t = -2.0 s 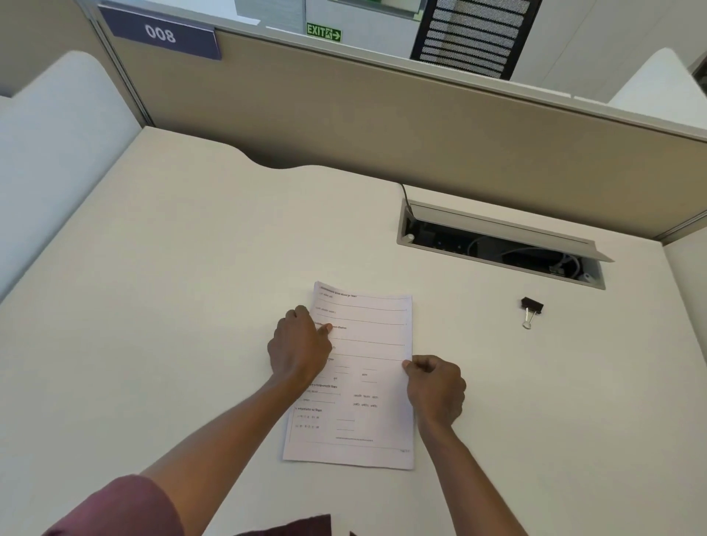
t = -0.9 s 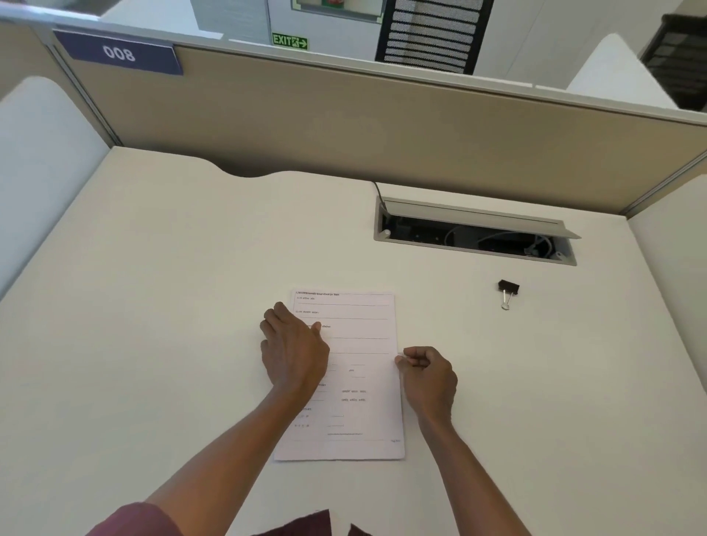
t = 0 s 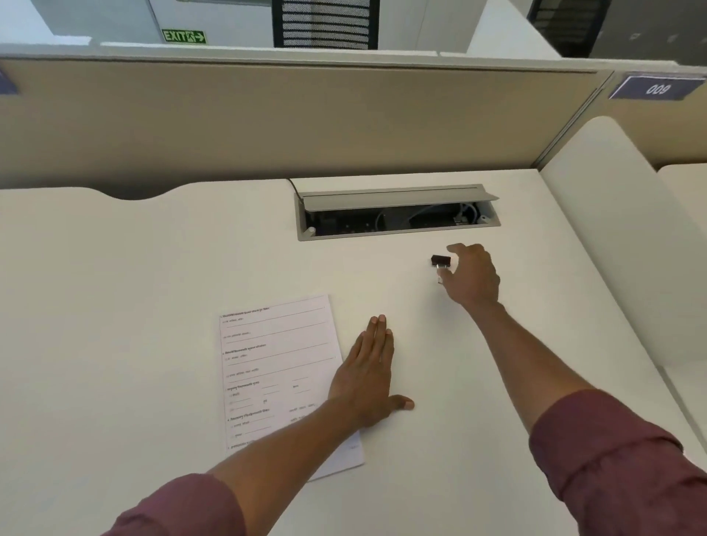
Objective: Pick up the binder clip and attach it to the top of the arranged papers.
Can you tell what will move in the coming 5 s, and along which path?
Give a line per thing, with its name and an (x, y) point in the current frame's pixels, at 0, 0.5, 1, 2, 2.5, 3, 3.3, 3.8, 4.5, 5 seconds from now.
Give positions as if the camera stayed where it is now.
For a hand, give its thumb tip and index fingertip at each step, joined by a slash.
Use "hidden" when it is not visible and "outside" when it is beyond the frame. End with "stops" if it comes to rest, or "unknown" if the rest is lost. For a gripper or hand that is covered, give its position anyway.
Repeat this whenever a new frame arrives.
black binder clip: (441, 263) (437, 263) (397, 296) (297, 389) (273, 412) (263, 405) (268, 411) (270, 412) (274, 363) (274, 354)
left hand: (415, 397)/(387, 325) (415, 398)/(386, 325) (389, 344)/(376, 333) (281, 418)/(284, 426) (234, 409)/(239, 421) (222, 405)/(235, 412) (248, 399)/(258, 404) (259, 406)/(269, 408) (242, 359)/(244, 367) (234, 331)/(204, 343)
right hand: (442, 271)/(451, 251) (435, 267)/(440, 257) (391, 297)/(395, 292) (294, 384)/(293, 378) (273, 399)/(263, 399) (288, 406)/(279, 404) (283, 415)/(275, 412) (273, 423)/(295, 405) (277, 351)/(280, 345) (269, 345)/(279, 341)

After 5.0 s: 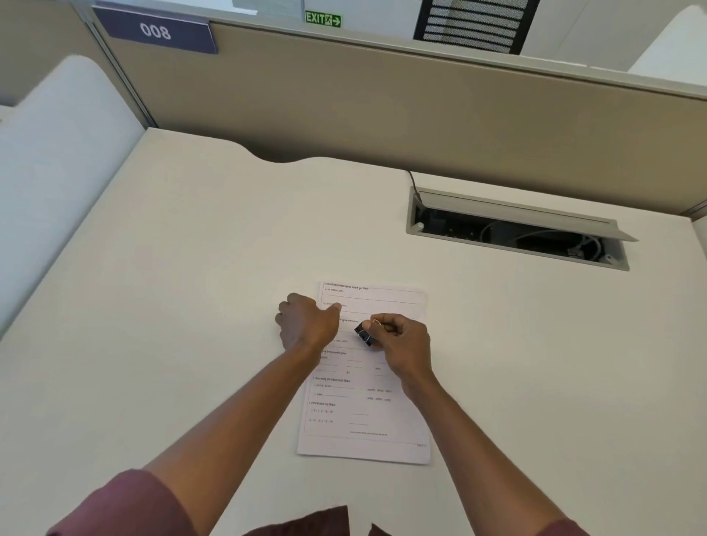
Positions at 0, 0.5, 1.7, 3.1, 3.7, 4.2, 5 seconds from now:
black binder clip: (366, 333) (365, 333) (366, 334) (365, 316) (344, 273) (336, 278) (335, 284)
left hand: (335, 301)/(306, 303) (350, 297)/(311, 301) (350, 284)/(313, 288) (328, 296)/(321, 299) stops
right hand: (365, 323)/(372, 322) (362, 324)/(371, 322) (362, 322)/(371, 322) (369, 315)/(372, 307) (348, 273)/(352, 262) (336, 278)/(339, 267) (334, 282)/(336, 273)

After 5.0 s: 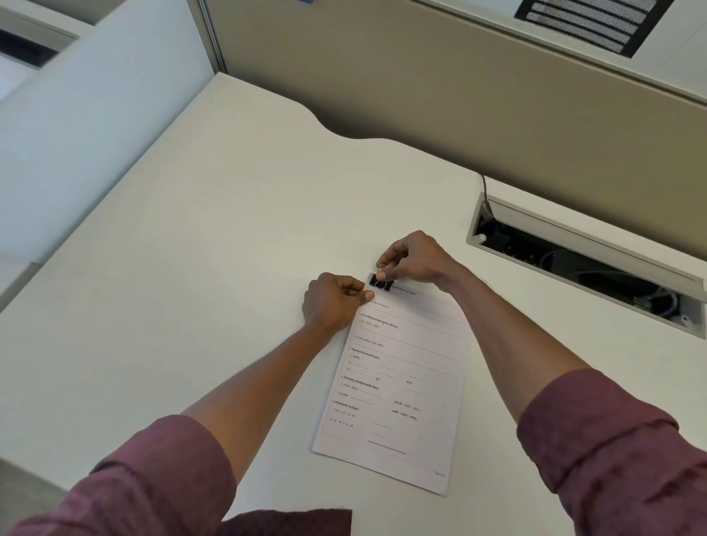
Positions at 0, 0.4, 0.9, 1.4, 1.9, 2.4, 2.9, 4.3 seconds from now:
stack of printed white papers: (398, 380) (398, 380) (399, 379) (407, 377) (400, 345) (402, 236) (395, 228) (395, 230)
black binder clip: (381, 282) (380, 282) (380, 280) (383, 278) (381, 250) (387, 149) (388, 149) (384, 154)
left hand: (373, 292)/(362, 290) (371, 294)/(361, 293) (370, 294)/(360, 292) (371, 292)/(363, 295) (360, 352)/(357, 341) (356, 246)/(349, 237) (357, 229)/(344, 219) (362, 252)/(346, 209)
right hand: (381, 280)/(385, 271) (411, 306)/(410, 288) (452, 340)/(463, 328) (454, 393)/(454, 389) (442, 364)/(443, 361) (440, 252)/(443, 250) (419, 242)/(434, 245) (420, 270)/(444, 249)

